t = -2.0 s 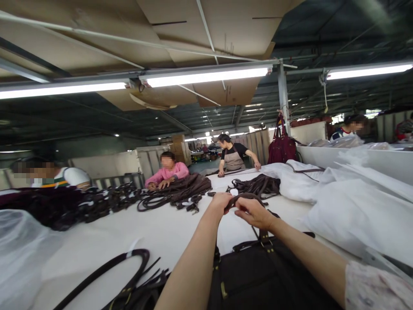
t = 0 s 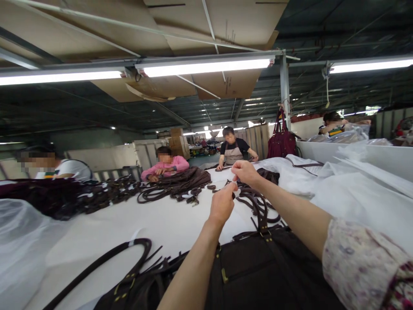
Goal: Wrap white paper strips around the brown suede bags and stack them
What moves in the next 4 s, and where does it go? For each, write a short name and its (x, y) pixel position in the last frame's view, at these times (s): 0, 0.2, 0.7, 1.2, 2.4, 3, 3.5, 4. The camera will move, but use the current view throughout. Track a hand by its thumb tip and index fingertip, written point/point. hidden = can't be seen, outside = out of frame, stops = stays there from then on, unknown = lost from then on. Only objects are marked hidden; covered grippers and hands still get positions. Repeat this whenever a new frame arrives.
brown suede bag: (261, 271) (264, 280) (263, 281) outside outside outside outside outside
white paper strip: (235, 227) (235, 227) (239, 222) (235, 218) (243, 219) stops
small white handle wrap: (232, 179) (232, 172) (232, 206) (232, 206) (232, 206) (232, 206) (232, 206) hidden
left hand: (229, 195)/(238, 191) (230, 196)/(237, 188) (234, 213)/(231, 212) (243, 239)/(241, 236) unknown
right hand: (232, 171)/(232, 172) (235, 163)/(233, 166) (247, 275)/(242, 241) unknown

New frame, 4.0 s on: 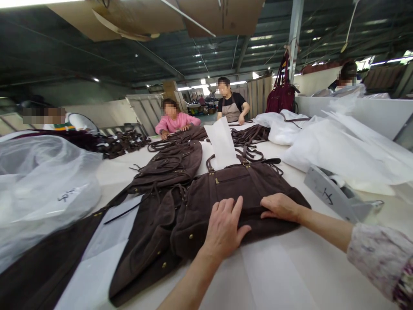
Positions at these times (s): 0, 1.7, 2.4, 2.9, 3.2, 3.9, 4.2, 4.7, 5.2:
brown suede bag: (237, 202) (239, 200) (231, 198) (229, 200) (228, 198) (227, 198) (227, 197) (228, 202) (239, 205)
left hand: (245, 227)/(244, 204) (230, 229)/(230, 233) (262, 212)/(259, 207) (266, 218)/(271, 201) (266, 219)/(274, 204) (266, 221)/(277, 209) (265, 221)/(276, 210) (268, 227)/(278, 215) (256, 244)/(263, 240)
right hand: (261, 218)/(267, 210) (271, 216)/(268, 218) (282, 224)/(270, 220) (304, 198)/(294, 177) (299, 200)/(296, 180) (312, 204)/(297, 199) (282, 178)/(274, 176) (275, 209)/(271, 191) (244, 214)/(237, 201)

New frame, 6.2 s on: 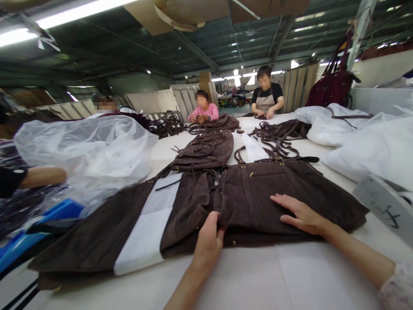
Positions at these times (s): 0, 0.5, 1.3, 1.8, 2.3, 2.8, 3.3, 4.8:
brown suede bag: (277, 201) (283, 203) (280, 200) (281, 195) (275, 196) (258, 188) (256, 186) (280, 200)
white paper strip: (254, 150) (254, 150) (254, 150) (254, 150) (254, 150) (253, 143) (252, 137) (283, 192)
left hand: (224, 226)/(225, 220) (234, 229)/(238, 229) (281, 207)/(284, 185) (275, 204)/(272, 178) (283, 191)/(282, 169) (286, 212)/(293, 204) (267, 202)/(269, 193) (283, 248)/(288, 222)
right hand: (283, 221)/(274, 200) (283, 227)/(272, 202) (281, 238)/(267, 205) (281, 236)/(267, 204) (278, 236)/(264, 208) unknown

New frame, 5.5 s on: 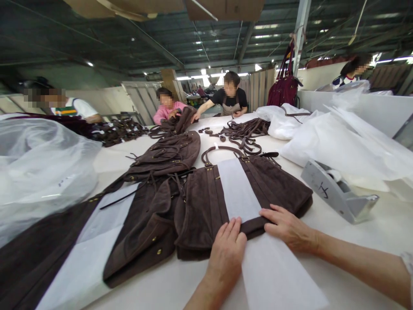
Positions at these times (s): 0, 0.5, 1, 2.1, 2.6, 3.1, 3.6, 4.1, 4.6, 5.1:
white paper strip: (241, 198) (239, 204) (238, 205) (234, 209) (234, 209) (233, 199) (236, 200) (234, 200) (234, 201) (237, 200)
left hand: (238, 246)/(244, 243) (228, 243)/(236, 247) (223, 249)/(232, 251) (224, 241)/(223, 226) (226, 238)/(234, 213) (232, 238)/(250, 231) (226, 235)/(245, 220) (230, 237)/(249, 220) stops
right hand: (272, 231)/(270, 233) (270, 239)/(267, 244) (268, 243)/(267, 248) (263, 236)/(253, 232) (262, 238)/(253, 236) (228, 213)/(227, 197) (263, 204)/(258, 206) (258, 207)/(252, 204) (270, 238)/(271, 246) (264, 239)/(265, 246)

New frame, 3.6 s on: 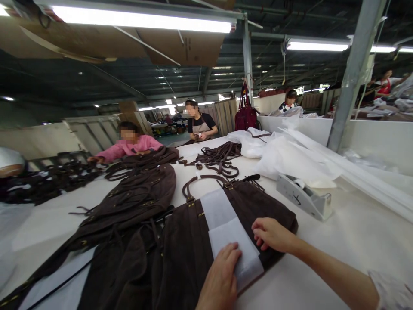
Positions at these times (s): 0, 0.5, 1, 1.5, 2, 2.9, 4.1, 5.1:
brown suede bag: (226, 237) (226, 237) (226, 237) (226, 237) (226, 237) (226, 237) (232, 239) (231, 229)
white paper strip: (229, 234) (229, 235) (229, 236) (231, 234) (231, 228) (236, 235) (243, 243) (235, 227)
left hand: (225, 281)/(241, 254) (230, 282)/(246, 252) (230, 280)/(247, 250) (229, 280)/(245, 249) (237, 280)/(248, 245) (233, 269)/(218, 240) (247, 287)/(249, 286) (236, 268)/(242, 245)
right hand: (255, 230)/(251, 233) (251, 234)/(245, 233) (270, 265)/(273, 275) (265, 269)/(267, 277) (264, 225)/(261, 227) (252, 236)/(252, 232) unknown

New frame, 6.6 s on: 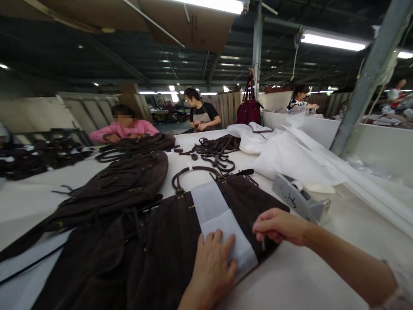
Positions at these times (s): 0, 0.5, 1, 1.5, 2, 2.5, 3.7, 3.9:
piece of clear tape: (262, 240) (225, 213) (226, 215) (228, 215) (222, 203) (222, 203) hidden hidden
piece of clear tape: hidden hidden hidden hidden hidden (317, 186) (208, 231) (209, 231)
left hand: (234, 260)/(236, 239) (237, 267)/(236, 242) (237, 266)/(238, 240) (237, 266)/(238, 240) (225, 253)/(221, 227) (226, 248)/(223, 230) (240, 269)/(233, 250) (240, 269)/(233, 247)
right hand: (257, 229)/(260, 233) (225, 213)/(226, 215) (223, 209)/(226, 202) (226, 213)/(229, 199) (304, 176)/(304, 182) (320, 183)/(327, 186) (205, 226)/(207, 229) (205, 228)/(206, 225)

